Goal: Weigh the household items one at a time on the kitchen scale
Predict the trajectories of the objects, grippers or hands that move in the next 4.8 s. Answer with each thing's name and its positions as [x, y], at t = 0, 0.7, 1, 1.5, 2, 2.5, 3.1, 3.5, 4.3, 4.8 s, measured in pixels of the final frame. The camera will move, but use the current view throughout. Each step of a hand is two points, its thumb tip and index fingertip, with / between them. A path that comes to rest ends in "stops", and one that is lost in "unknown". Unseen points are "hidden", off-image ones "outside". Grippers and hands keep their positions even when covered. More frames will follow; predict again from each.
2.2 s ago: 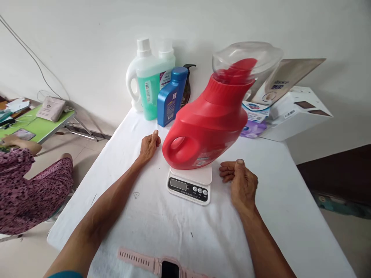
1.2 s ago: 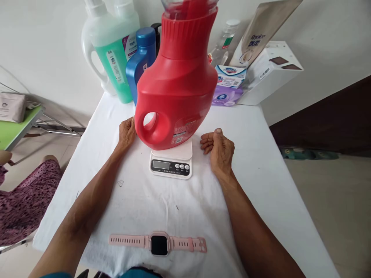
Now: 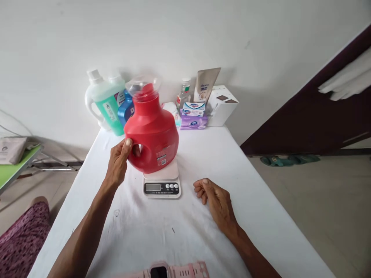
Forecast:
red detergent jug: [151, 133] [194, 109] [221, 108] [223, 107] [219, 109] stops
blue plastic bottle: [125, 110] [125, 110] [125, 110] [125, 110] [125, 110] [132, 113] [117, 132] [130, 133] [163, 138] [161, 141]
left hand: [128, 137]/[134, 154] [188, 94]/[164, 117] [212, 92]/[196, 112] [211, 101]/[201, 116] [134, 113]/[120, 107] [138, 119]/[130, 118] [121, 138]/[113, 135] [134, 145]/[127, 137] [165, 157]/[157, 148] [123, 145]/[139, 148]
right hand: [204, 178]/[195, 190] [211, 173]/[202, 189] [214, 175]/[204, 190] [208, 176]/[199, 190] [206, 175]/[198, 188] [206, 175]/[197, 186] [205, 175]/[197, 187] [204, 174]/[197, 187] [205, 175]/[197, 187] [197, 157]/[190, 167]

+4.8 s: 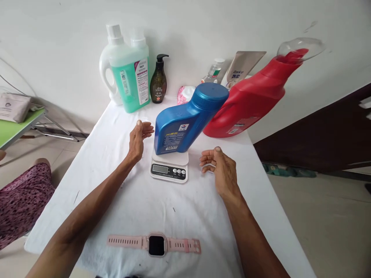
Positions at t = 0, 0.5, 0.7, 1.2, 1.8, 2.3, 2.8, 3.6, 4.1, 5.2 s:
blue plastic bottle: [184, 124] [184, 124] [184, 124] [184, 124] [184, 124] [184, 124] [184, 124] [184, 124] [188, 124] [264, 130]
left hand: [138, 120]/[152, 127] [141, 128]/[150, 138] [142, 127]/[150, 138] [149, 133]/[149, 139] [149, 134]/[147, 141] [146, 139]/[148, 136] [146, 140]/[149, 137] [148, 136]/[147, 136] [184, 133]/[169, 112] [273, 135]/[245, 122]
right hand: [216, 145]/[203, 155] [210, 145]/[200, 155] [209, 145]/[200, 155] [209, 145]/[200, 155] [209, 144]/[199, 155] [209, 145]/[199, 155] [208, 145]/[199, 155] [210, 149]/[202, 158] [220, 176]/[206, 185] [216, 176]/[213, 190]

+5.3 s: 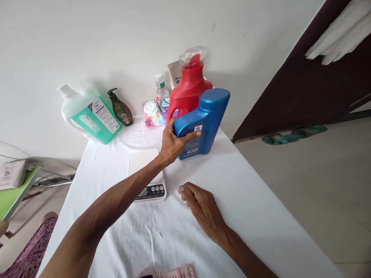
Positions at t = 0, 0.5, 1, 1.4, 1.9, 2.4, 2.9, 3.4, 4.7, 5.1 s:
dark olive pump bottle: [122, 110] [122, 110] [122, 110] [121, 112] [125, 111] [126, 125] [128, 153] stops
left hand: [203, 131]/[184, 126] [185, 143]/[173, 128] [96, 143]/[92, 143] [124, 112]/[114, 101] [124, 99]/[118, 102] unknown
right hand: [182, 185]/[184, 201] [174, 180]/[176, 191] [163, 160]/[166, 168] [163, 159]/[167, 167] [163, 156]/[164, 168] [164, 156]/[163, 168] [163, 157]/[163, 168] stops

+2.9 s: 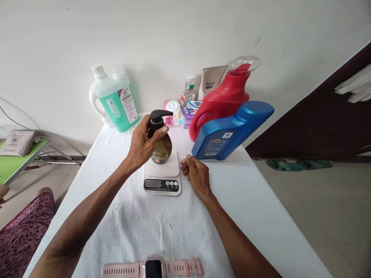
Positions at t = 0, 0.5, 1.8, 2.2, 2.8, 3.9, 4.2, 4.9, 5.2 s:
dark olive pump bottle: [160, 142] [159, 141] [159, 141] [159, 141] [159, 141] [162, 124] [177, 116] [185, 115] [185, 115]
left hand: [170, 126]/[165, 122] [134, 129]/[145, 127] [142, 144]/[145, 148] [143, 144]/[145, 149] [140, 144]/[143, 148] [170, 139]/[159, 126] [182, 128]/[171, 116] [178, 128]/[170, 113] [114, 100]/[103, 98]

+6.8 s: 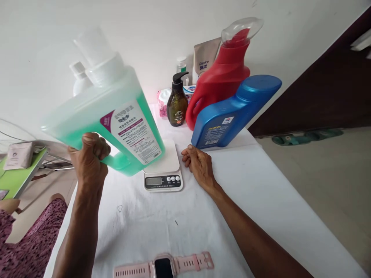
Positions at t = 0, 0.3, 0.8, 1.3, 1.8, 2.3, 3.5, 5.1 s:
translucent jug of green liquid: [113, 120] [134, 117] [147, 118] [150, 121] [150, 121] [150, 121] [146, 123] hidden
left hand: [89, 130]/[90, 153] [126, 122]/[114, 148] [136, 130]/[123, 149] [97, 141]/[119, 146] [118, 147]/[127, 160] [123, 145]/[129, 160] [102, 142]/[116, 145] unknown

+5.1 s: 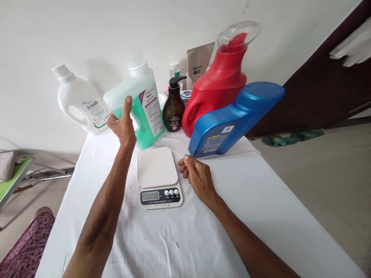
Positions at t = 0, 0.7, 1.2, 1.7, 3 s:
white detergent jug: [83, 103] [83, 103] [84, 107] [58, 143] hidden

